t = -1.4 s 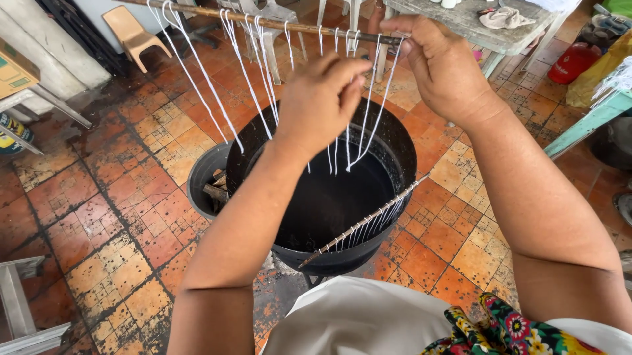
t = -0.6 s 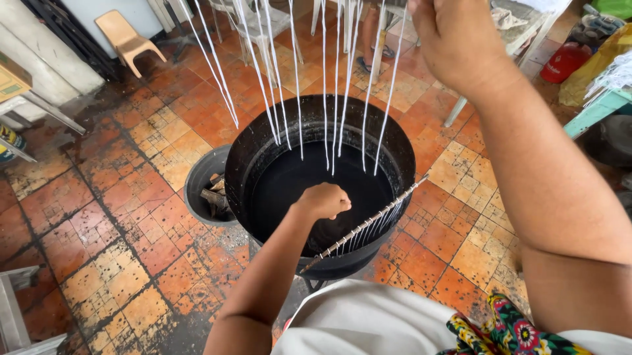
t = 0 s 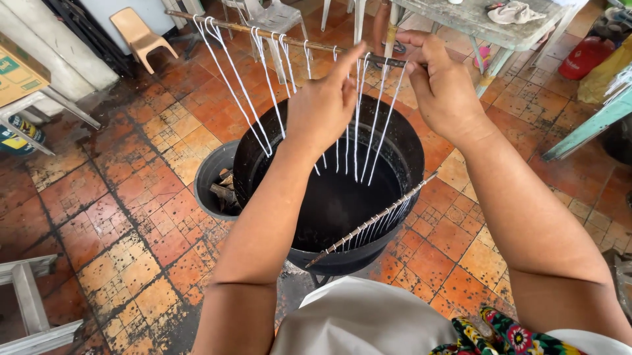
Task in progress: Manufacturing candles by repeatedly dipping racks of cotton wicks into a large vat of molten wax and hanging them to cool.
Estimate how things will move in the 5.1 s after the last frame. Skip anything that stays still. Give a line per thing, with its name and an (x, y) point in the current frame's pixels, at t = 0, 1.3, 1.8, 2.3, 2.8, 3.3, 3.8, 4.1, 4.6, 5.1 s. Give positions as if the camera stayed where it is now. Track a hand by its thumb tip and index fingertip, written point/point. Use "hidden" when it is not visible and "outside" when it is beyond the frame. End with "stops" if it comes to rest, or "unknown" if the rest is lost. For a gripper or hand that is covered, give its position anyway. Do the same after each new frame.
wooden stick with white wicks: (291, 41) (301, 45) (297, 43) (291, 39) (301, 5) (291, 33) (300, 63) (301, 64) (298, 63) (294, 64)
left hand: (354, 87)/(360, 43) (353, 90)/(366, 49) (349, 87)/(361, 41) (350, 101)/(362, 64) (343, 180)/(353, 157) (313, 168)/(302, 179) (286, 80)/(290, 55) (287, 82)/(293, 57) (285, 79)/(288, 56) (279, 81)/(288, 57)
right hand: (413, 65)/(403, 36) (417, 66)/(410, 35) (416, 64)/(406, 32) (415, 61)/(405, 30) (423, 22)/(422, 14) (425, 45)/(416, 13) (427, 75)/(421, 44) (427, 75)/(421, 45) (422, 76)/(415, 45) (420, 79)/(412, 49)

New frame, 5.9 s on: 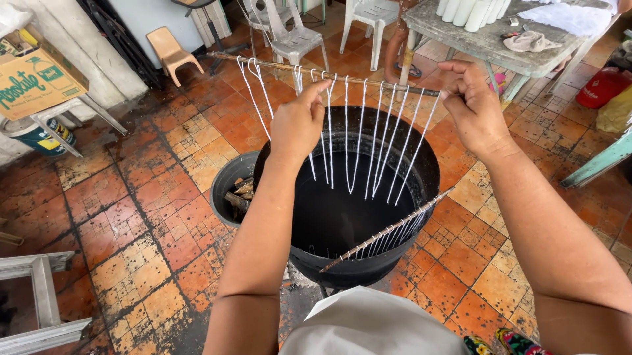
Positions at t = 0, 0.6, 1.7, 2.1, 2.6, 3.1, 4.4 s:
wooden stick with white wicks: (328, 75) (335, 63) (355, 42) (350, 63) (344, 80) stops
left hand: (315, 103)/(326, 80) (328, 134)/(335, 113) (338, 190)/(343, 171) (342, 134)/(344, 129) (348, 102)/(361, 76) (340, 101)/(357, 76) (295, 92)/(306, 66)
right hand: (447, 94)/(441, 67) (455, 81)/(449, 67) (483, 61)/(476, 41) (473, 82)/(468, 65) (458, 95)/(451, 80) (454, 94)/(448, 79) (467, 93)/(461, 77)

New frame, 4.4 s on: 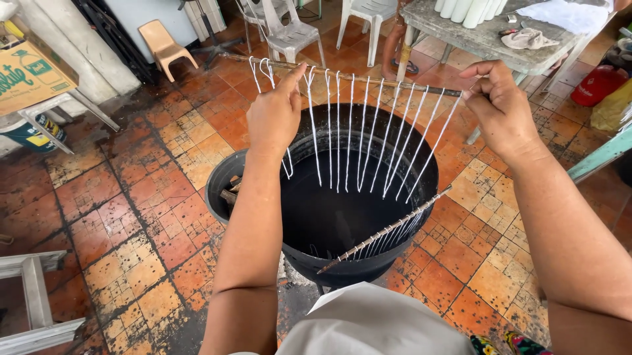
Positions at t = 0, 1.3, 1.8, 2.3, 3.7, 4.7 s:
wooden stick with white wicks: (341, 76) (361, 36) (352, 75) (356, 70) (370, 39) (370, 84)
left hand: (293, 91)/(304, 64) (313, 201)/(318, 202) (262, 81)/(269, 55) (270, 83)/(276, 55) (309, 113)/(313, 93) (271, 74)/(276, 69)
right hand: (470, 94)/(464, 77) (512, 58)/(511, 38) (486, 91)/(482, 72) (492, 88)/(489, 68) (506, 76)/(495, 70) (496, 95)/(494, 75)

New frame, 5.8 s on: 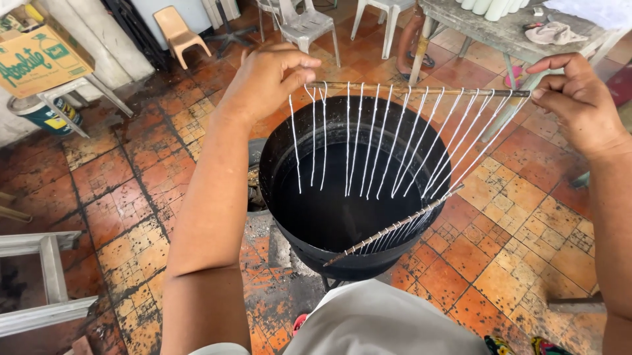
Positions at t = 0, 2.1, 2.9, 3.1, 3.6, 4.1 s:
wooden stick with white wicks: (400, 90) outside outside outside outside outside
left hand: (313, 75)/(318, 67) outside outside outside outside outside

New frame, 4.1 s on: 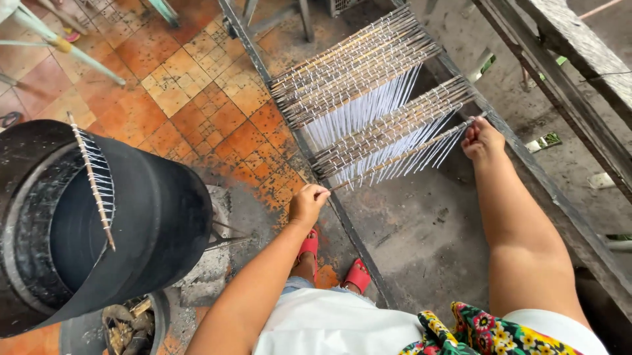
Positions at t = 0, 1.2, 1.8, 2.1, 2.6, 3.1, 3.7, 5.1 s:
wooden stick with white wicks: (405, 154) (404, 135) (407, 128) (407, 128) (407, 128) hidden hidden hidden
left hand: (330, 195)/(326, 192) (323, 179)/(318, 182) (287, 209)/(287, 208) (282, 231)/(283, 231) (275, 232)/(276, 227) (223, 229)/(234, 245) outside (76, 220)/(78, 227)
right hand: (478, 116)/(472, 116) (421, 52)/(422, 62) (422, 143)/(436, 131) (406, 129)/(428, 121) (407, 125)/(432, 121) (369, 189)/(392, 168) (171, 215)/(166, 190) (53, 96)/(37, 80)

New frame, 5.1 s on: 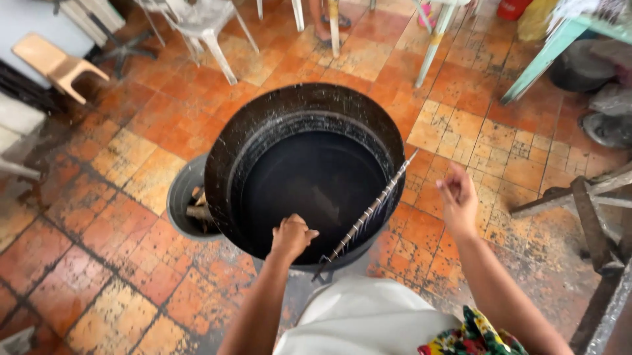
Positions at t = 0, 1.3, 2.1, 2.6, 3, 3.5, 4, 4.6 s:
wooden stick with white wicks: (367, 215) (344, 186) (257, 95) (229, 88) (227, 79) (224, 73) (226, 63) (253, 73)
left hand: (316, 232)/(309, 231) (293, 234)/(281, 237) (193, 112)/(191, 106) (297, 126)/(291, 117) (301, 117)/(297, 118) (305, 115)/(303, 114) (321, 177)/(321, 167) (356, 140)/(358, 107)
right hand: (441, 183)/(452, 165) (416, 121)/(414, 122) (370, 90)/(369, 88) (347, 91)/(339, 88) (343, 90)/(339, 85) (346, 87)/(340, 82) (351, 69)/(349, 69) (358, 90)/(358, 82)

